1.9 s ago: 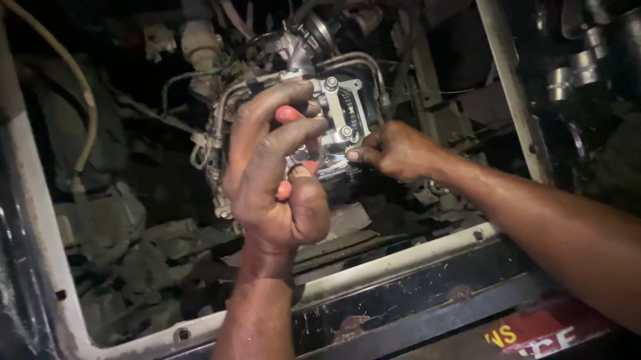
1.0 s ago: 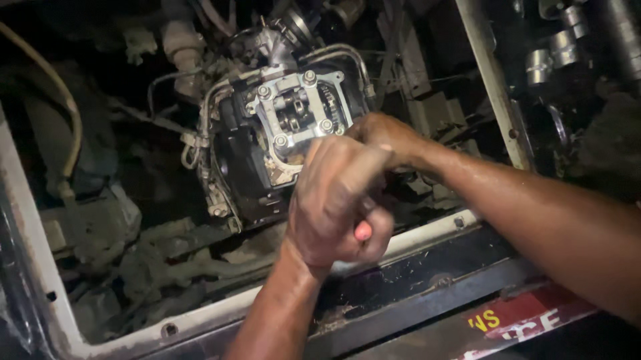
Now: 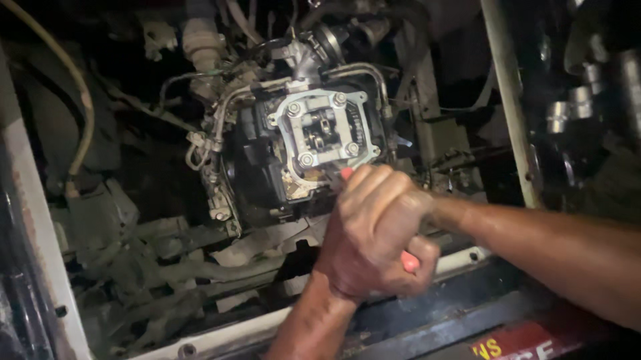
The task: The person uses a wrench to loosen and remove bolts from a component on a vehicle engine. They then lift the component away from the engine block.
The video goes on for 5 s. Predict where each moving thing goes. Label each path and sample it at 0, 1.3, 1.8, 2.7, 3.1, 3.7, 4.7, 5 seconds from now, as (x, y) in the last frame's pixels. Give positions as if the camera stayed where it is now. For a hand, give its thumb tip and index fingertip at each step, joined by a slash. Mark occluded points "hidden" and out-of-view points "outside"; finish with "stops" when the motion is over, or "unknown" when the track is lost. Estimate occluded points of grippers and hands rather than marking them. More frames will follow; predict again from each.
red-handled pliers: (381, 222) (269, 87) (268, 85) (266, 86) (265, 87) (266, 86) (190, 46) (196, 46)
metal ring wrench: hidden (319, 79) (318, 81) (318, 75) (316, 72) (318, 73) (379, 89) (356, 89)
left hand: (410, 235)/(414, 213) (269, 91)/(261, 79) (269, 89)/(258, 74) (266, 89)/(258, 76) (265, 98)/(255, 77) (265, 94)/(258, 81) (194, 48)/(189, 39) (202, 54)/(194, 42)
right hand: (375, 205)/(369, 206) (323, 100)/(308, 95) (333, 96)/(308, 91) (322, 99)/(309, 100) (316, 101)/(314, 95) (314, 100)/(317, 87) (359, 92)/(363, 98) (347, 86)/(353, 93)

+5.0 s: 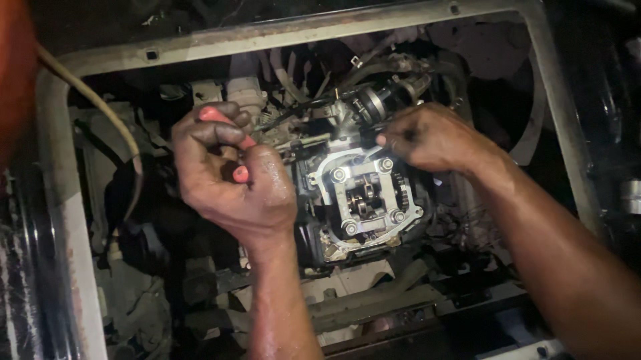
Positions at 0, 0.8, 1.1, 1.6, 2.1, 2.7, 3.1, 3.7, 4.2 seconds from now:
red-handled pliers: (241, 146) (244, 157) (248, 158) (260, 156) (289, 103) (319, 110) (325, 98) (366, 84) (354, 61)
metal ring wrench: (391, 143) (385, 132) (386, 146) (370, 135) (378, 134) (371, 132) (371, 136) (370, 142) (369, 147)
left hand: (246, 150)/(241, 144) (259, 153)/(254, 155) (259, 150)/(256, 154) (250, 141)/(260, 142) (299, 115)/(301, 96) (330, 115)/(331, 105) (344, 86)/(341, 85) (398, 52)/(358, 65) (375, 33)/(359, 55)
right hand: (381, 142)/(386, 145) (393, 102)/(395, 107) (398, 125)/(400, 134) (364, 104)/(367, 94) (383, 101)/(403, 54) (371, 103)/(374, 63) (362, 110)/(374, 63) (357, 120)/(370, 101) (364, 110)/(384, 67)

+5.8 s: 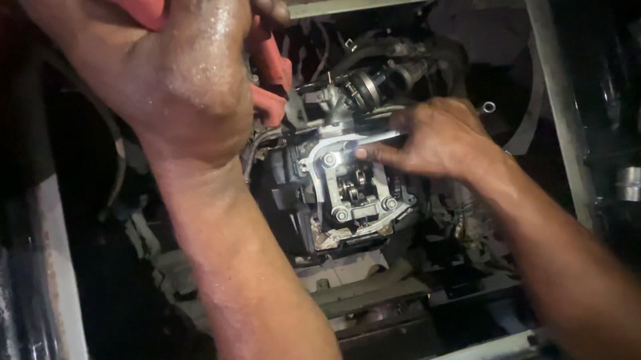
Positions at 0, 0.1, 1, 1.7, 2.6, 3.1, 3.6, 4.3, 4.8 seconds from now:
red-handled pliers: (262, 72) hidden hidden (284, 59) (346, 57) (366, 24) (404, 22) (354, 19) (345, 48)
metal ring wrench: (395, 133) (386, 124) (355, 121) (357, 115) (375, 118) (377, 121) (398, 122) (409, 118) (369, 117)
right hand: (368, 155)/(398, 142) (369, 146)/(395, 131) (350, 143)/(352, 142) (350, 142)/(347, 133) (378, 119)/(389, 59) (381, 121)/(385, 43) (394, 108)/(379, 65) (384, 112)/(395, 113) (366, 117)/(384, 36)

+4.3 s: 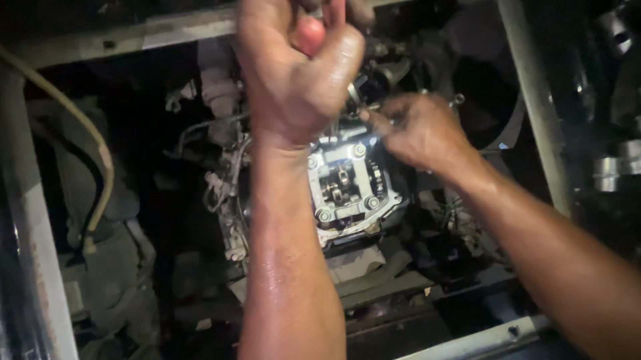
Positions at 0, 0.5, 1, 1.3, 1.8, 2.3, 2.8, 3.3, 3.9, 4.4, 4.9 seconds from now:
red-handled pliers: (320, 35) (315, 60) (314, 38) (331, 39) (378, 37) (392, 46) (383, 50) (382, 49) (193, 24) (234, 115) (245, 117)
metal ring wrench: (386, 122) (348, 122) (345, 132) (343, 130) hidden hidden hidden (380, 120) (376, 82) (317, 112) (320, 113)
left hand: (337, 28)/outside (321, 25)/(334, 27) (340, 29)/(352, 17) (356, 41)/(359, 29) (396, 49)/(379, 15) (413, 63)/(407, 33) (402, 65)/(383, 53) (402, 59)/(378, 57) (283, 54)/(267, 50) (251, 114)/(233, 97) (255, 117)/(243, 105)
right hand: (361, 116)/(373, 117) (345, 122)/(358, 45) (345, 130)/(367, 38) (349, 125)/(367, 49) (367, 123)/(358, 83) (370, 122)/(355, 93) (376, 118)/(357, 94) (367, 130)/(368, 90) (357, 106)/(370, 88) (331, 127)/(330, 116) (342, 130)/(347, 121)

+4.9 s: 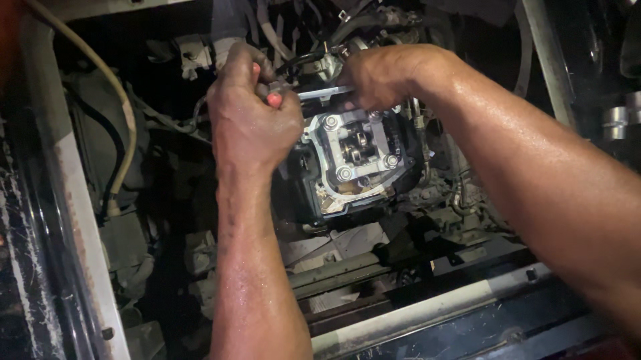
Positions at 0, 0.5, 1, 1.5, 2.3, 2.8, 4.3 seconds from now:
red-handled pliers: (267, 89) (271, 88) (272, 90) (275, 90) (280, 95) (278, 95) (230, 93)
metal ring wrench: (335, 91) (334, 88) (338, 87) (348, 74) (349, 76) (346, 76) (406, 100)
left hand: (276, 90)/(266, 77) (280, 89)/(268, 74) (284, 92)/(271, 74) (282, 95)/(270, 74) (287, 99)/(275, 72) (288, 102)/(276, 78) (219, 72)/(213, 69)
right hand: (357, 106)/(362, 98) (350, 108)/(355, 100) (355, 104)/(354, 97) (346, 112)/(340, 99) (349, 112)/(345, 90) (344, 114)/(342, 80) (386, 103)/(388, 109)

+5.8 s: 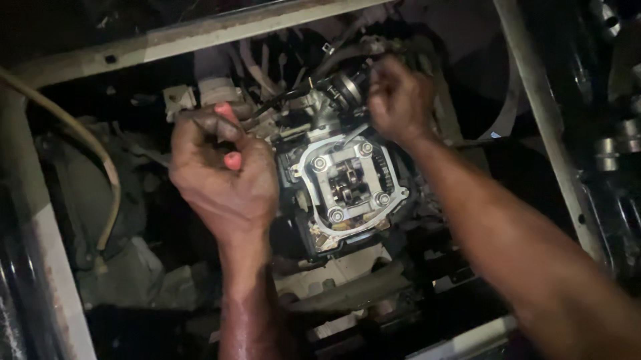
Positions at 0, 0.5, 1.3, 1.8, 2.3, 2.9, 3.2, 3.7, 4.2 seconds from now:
red-handled pliers: (234, 138) (230, 128) (230, 126) (199, 85) (277, 100) (286, 93) (293, 97) (343, 48) (351, 37)
metal ring wrench: (367, 126) (385, 111) (370, 132) (348, 126) (361, 116) (360, 136) (358, 131) hidden hidden
left hand: (231, 124)/(229, 130) (233, 119)/(232, 128) (235, 135)/(225, 120) (219, 78)/(202, 78) (282, 102)/(270, 84) (300, 98)/(288, 76) (307, 95)/(294, 76) (372, 30)/(274, 4) (377, 11)/outside
right hand: (375, 85)/(371, 81) (389, 74)/(402, 44) (367, 110)/(376, 72) (350, 91)/(346, 51) (369, 92)/(376, 50) (372, 106)/(390, 57) (363, 99)/(366, 46) (346, 106)/(357, 59) (341, 103)/(358, 86)

